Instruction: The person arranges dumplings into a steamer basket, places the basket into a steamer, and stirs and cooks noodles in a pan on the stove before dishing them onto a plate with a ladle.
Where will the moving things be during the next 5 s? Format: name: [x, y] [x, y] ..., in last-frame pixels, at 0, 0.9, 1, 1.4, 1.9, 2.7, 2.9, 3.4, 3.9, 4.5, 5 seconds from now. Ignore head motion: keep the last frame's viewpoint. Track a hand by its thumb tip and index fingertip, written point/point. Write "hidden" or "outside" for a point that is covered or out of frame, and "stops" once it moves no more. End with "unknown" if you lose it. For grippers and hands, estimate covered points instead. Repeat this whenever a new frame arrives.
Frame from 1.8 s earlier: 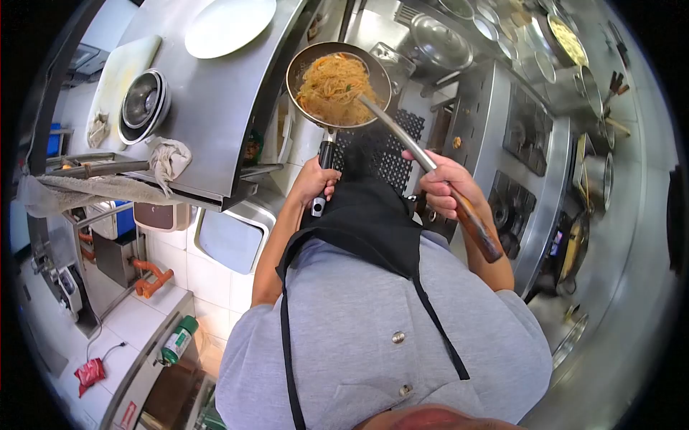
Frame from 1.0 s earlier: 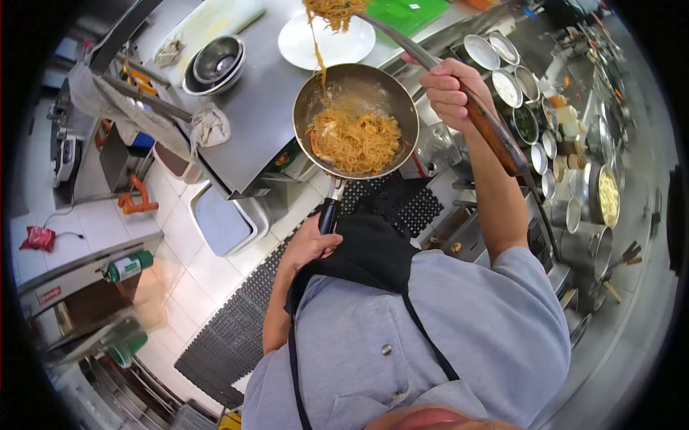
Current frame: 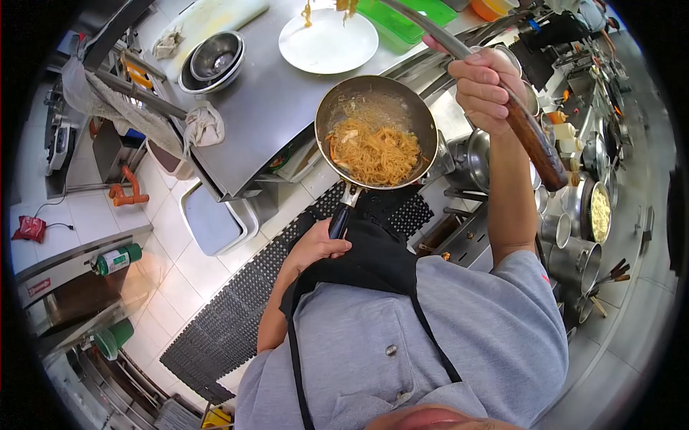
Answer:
frying pan with black handle: [376, 132] [376, 134] [375, 133] [373, 137] [363, 149] [392, 213] [412, 201] [399, 217] stops
long metal ladle with wooden handle: [458, 49] [409, 58] [396, 69] [386, 78] [423, 148] [389, 302] [408, 287] [408, 295] [397, 295] [393, 317] [402, 324]
stir-fried noodles: [346, 5] [335, 20] [332, 27] [331, 43] stops
left hand: [350, 247]/[340, 237] [352, 245]/[343, 234] [352, 246]/[343, 234] [350, 247]/[344, 239] [315, 249]/[309, 239] [335, 266]/[332, 258] [334, 275]/[332, 268] [333, 277]/[330, 269] [336, 274]/[334, 267] [334, 279]/[332, 272] [336, 279]/[334, 273]
right hand: [472, 56]/[422, 40] [411, 73]/[396, 63] [398, 89]/[388, 78] [394, 116]/[400, 80] [412, 193]/[416, 152] [383, 342]/[398, 314] [393, 325]/[413, 304] [390, 327]/[413, 305] [384, 332]/[408, 308] [382, 359]/[400, 334] [386, 366]/[406, 342]

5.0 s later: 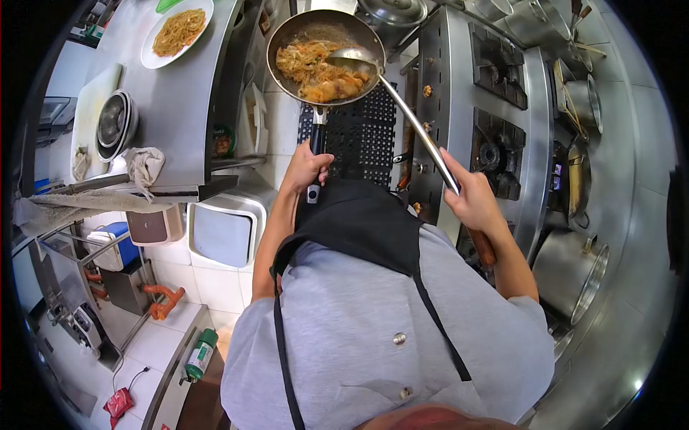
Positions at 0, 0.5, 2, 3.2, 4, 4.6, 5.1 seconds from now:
frying pan with black handle: [325, 59] [326, 59] [332, 66] [338, 27] [291, 87] [283, 70] [262, 72]
long metal ladle with wooden handle: [420, 131] [416, 111] [388, 117] [388, 78] [344, 132] [347, 107] [324, 79]
left hand: [333, 157]/[325, 153] [330, 160]/[322, 157] [332, 163]/[327, 155] [357, 131]/[349, 125] [317, 162]/[308, 157] [308, 147]/[300, 143] [295, 148]/[287, 144]
right hand: [451, 189]/[443, 145] [442, 161]/[433, 119] [407, 160]/[402, 120] [385, 115]/[402, 88] [350, 147]/[338, 132] [354, 119]/[345, 110] [340, 90]/[326, 82]

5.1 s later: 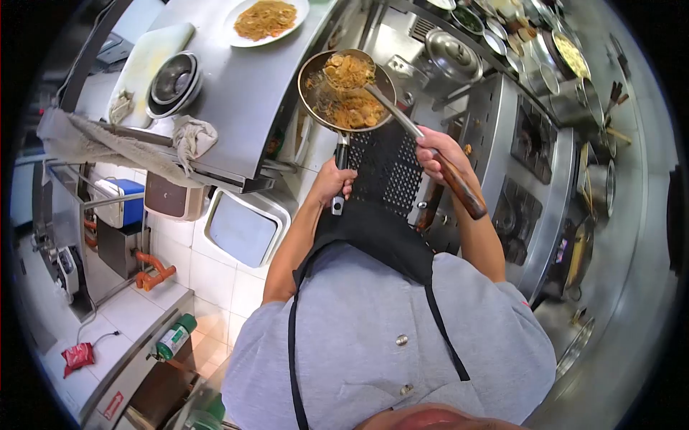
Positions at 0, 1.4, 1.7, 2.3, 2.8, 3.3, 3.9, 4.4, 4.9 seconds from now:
frying pan with black handle: [346, 94] [345, 92] [349, 91] [373, 82] [401, 114] [404, 127] [359, 47] [269, 67] [239, 80]
long metal ladle with wooden handle: [407, 124] [310, 15] [324, 17] [405, 154] [463, 171] [442, 190] [425, 67] outside outside
left hand: [356, 174]/[348, 168] [354, 178]/[347, 171] [357, 178]/[349, 171] [369, 173]/[362, 165] [362, 196]/[362, 187] [377, 211]/[376, 199] [345, 146]/[340, 139] [285, 186]/[277, 184] [313, 178]/[299, 178]
right hand: [420, 139]/[406, 126] [318, 28]/[317, 14] [329, 31]/[327, 16] [421, 202]/[423, 173] [474, 201]/[472, 177] [454, 212]/[440, 199] [461, 99]/[439, 88] outside [361, 5]/outside

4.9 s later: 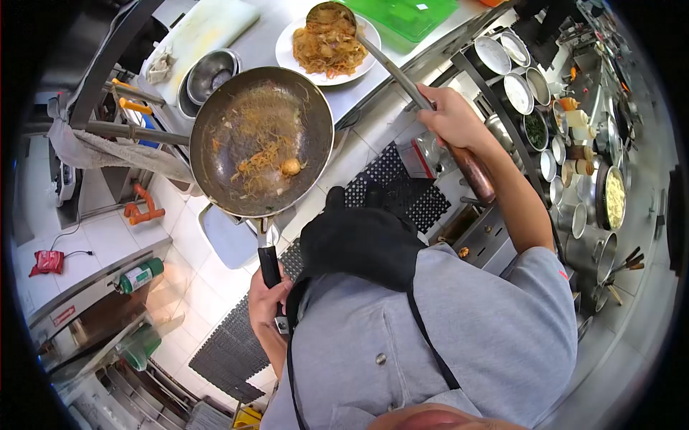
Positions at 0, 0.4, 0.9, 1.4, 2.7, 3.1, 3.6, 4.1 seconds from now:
frying pan with black handle: [262, 142] [266, 137] [264, 111] [351, 51] [478, 144] [458, 152] [405, 143] [303, 186]
long metal ladle with wooden handle: [409, 86] [408, 69] [441, 72] [444, 124] [507, 224] [474, 246] [458, 120] [420, 93]
left hand: [291, 281]/[280, 272] [304, 273]/[291, 268] [299, 244]/[288, 243] [315, 197]/[313, 181] [402, 206]/[410, 192] [387, 212]/[390, 204] [362, 249]/[362, 235] [338, 310]/[327, 304]
right hand: [423, 117]/[409, 89] [432, 111]/[424, 78] [461, 120]/[449, 89] [491, 178]/[478, 144] [499, 281]/[513, 254] [474, 281]/[467, 255] [467, 166]/[458, 127] [438, 132]/[433, 94]

